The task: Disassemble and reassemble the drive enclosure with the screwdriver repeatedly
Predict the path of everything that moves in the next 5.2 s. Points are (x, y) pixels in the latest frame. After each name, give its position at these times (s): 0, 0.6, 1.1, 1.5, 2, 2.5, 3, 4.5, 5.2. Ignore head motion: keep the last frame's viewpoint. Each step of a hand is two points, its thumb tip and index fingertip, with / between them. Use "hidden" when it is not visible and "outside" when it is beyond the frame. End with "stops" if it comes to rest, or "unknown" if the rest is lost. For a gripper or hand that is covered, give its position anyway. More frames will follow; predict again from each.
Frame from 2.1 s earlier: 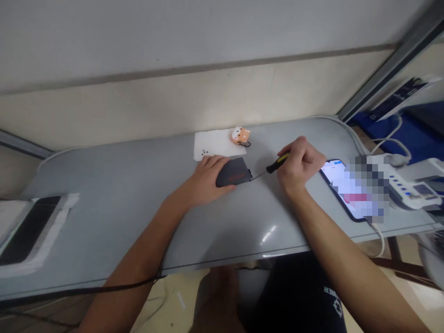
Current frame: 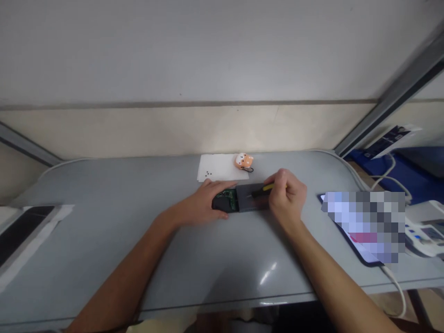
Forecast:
black and yellow screwdriver: (264, 190) (277, 187) (289, 192) (280, 184) (270, 185) (271, 182) (270, 181) (220, 168) (219, 168)
gray enclosure cover with red lettering: (255, 197) (272, 194) (277, 193) stops
left hand: (230, 216)/(240, 184) (217, 211)/(229, 184) (233, 208)/(238, 188) (238, 204)/(239, 191) (234, 198)/(235, 194) (220, 174)/(223, 176) (219, 171)/(221, 173) (206, 191)/(214, 189) (207, 191)/(214, 189)
right hand: (279, 171)/(266, 188) (302, 161)/(284, 180) (311, 165)/(295, 185) (314, 160)/(289, 177) (301, 159)/(277, 177) (299, 159)/(278, 175) (294, 157)/(275, 173) (219, 145)/(221, 165) (217, 146)/(220, 165)

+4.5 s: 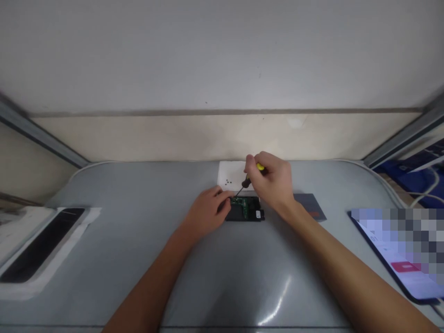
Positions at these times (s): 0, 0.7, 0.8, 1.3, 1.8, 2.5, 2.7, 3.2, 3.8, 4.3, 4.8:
black and yellow screwdriver: (248, 180) (247, 180) (246, 180) (242, 174) (246, 173) (251, 174) (250, 173) (252, 173) (251, 173) (252, 177) (252, 184)
left hand: (228, 200)/(235, 197) (228, 200)/(235, 197) (227, 200)/(235, 197) (227, 200)/(234, 198) (226, 199)/(233, 197) (226, 198)/(233, 196) (226, 198)/(233, 196) (208, 203)/(234, 181) (204, 205)/(229, 181) (216, 209)/(235, 204) (217, 204)/(232, 198)
right hand: (249, 157)/(249, 177) (247, 157)/(247, 177) (246, 158)/(248, 176) (247, 154)/(234, 159) (255, 149)/(243, 158) (266, 145)/(255, 157) (261, 149)/(256, 161) (266, 148)/(250, 158) (264, 150)/(248, 159) (262, 151)/(250, 161) (249, 163)/(248, 168)

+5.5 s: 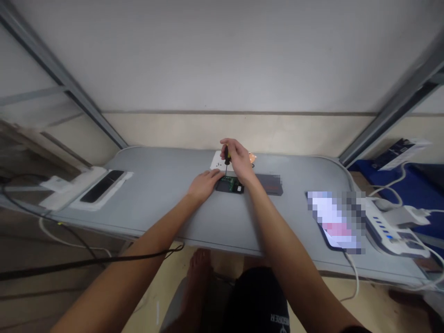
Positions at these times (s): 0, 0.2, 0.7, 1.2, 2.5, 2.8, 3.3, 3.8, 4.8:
right hand: (229, 139)/(222, 143) (229, 139)/(223, 143) (236, 137)/(233, 147) (228, 140)/(217, 145) (243, 137)/(229, 141) (241, 137)/(233, 149) stops

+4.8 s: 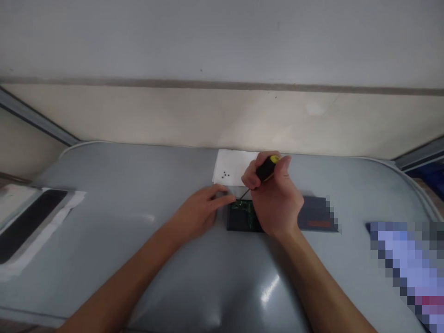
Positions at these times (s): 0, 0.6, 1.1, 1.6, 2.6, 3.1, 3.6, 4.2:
right hand: (288, 149)/(261, 168) (289, 144)/(260, 163) (290, 140)/(258, 168) (271, 149)/(252, 150) (277, 147)/(258, 160) (274, 147)/(264, 161) (274, 149)/(269, 162) (281, 144)/(269, 163)

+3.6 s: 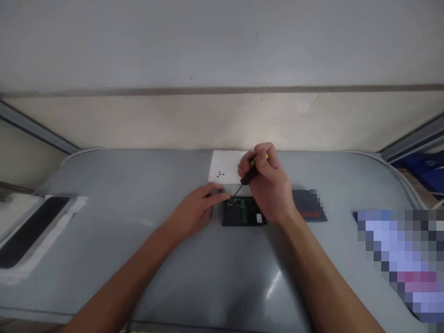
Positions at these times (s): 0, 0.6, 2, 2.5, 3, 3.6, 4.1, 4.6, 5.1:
right hand: (258, 147)/(256, 159) (262, 142)/(256, 161) (265, 142)/(248, 158) (254, 149)/(251, 160) (259, 147)/(245, 154) (261, 145)/(241, 159) (267, 143)/(246, 156) (265, 146)/(242, 158) (261, 149)/(237, 161)

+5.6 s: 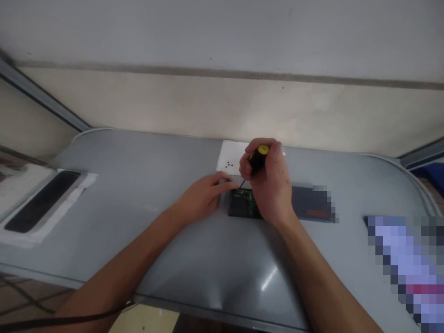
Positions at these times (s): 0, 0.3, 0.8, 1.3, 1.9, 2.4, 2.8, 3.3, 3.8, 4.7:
black and yellow screwdriver: (255, 164) (261, 162) (258, 163) (257, 163) (259, 163) (261, 163) (270, 159) (304, 150) (354, 149) (329, 204)
black enclosure tray with green circuit board: (249, 203) (249, 203) (249, 203) (249, 203) (249, 203) (249, 203) (249, 203) (249, 203) (249, 203) (256, 217)
left hand: (212, 194)/(239, 189) (211, 194)/(239, 189) (213, 194)/(239, 189) (212, 194)/(239, 189) (212, 194)/(238, 188) (213, 193)/(237, 189) (230, 193)/(234, 190) (249, 170)/(249, 170) (255, 169)/(257, 168) (266, 236)/(277, 207)
right hand: (280, 138)/(250, 154) (289, 134)/(257, 149) (280, 135)/(255, 152) (280, 135)/(255, 153) (285, 134)/(258, 150) (291, 132)/(261, 149) (324, 123)/(274, 144) (355, 124)/(319, 136) (419, 125)/(380, 134) (322, 206)/(317, 191)

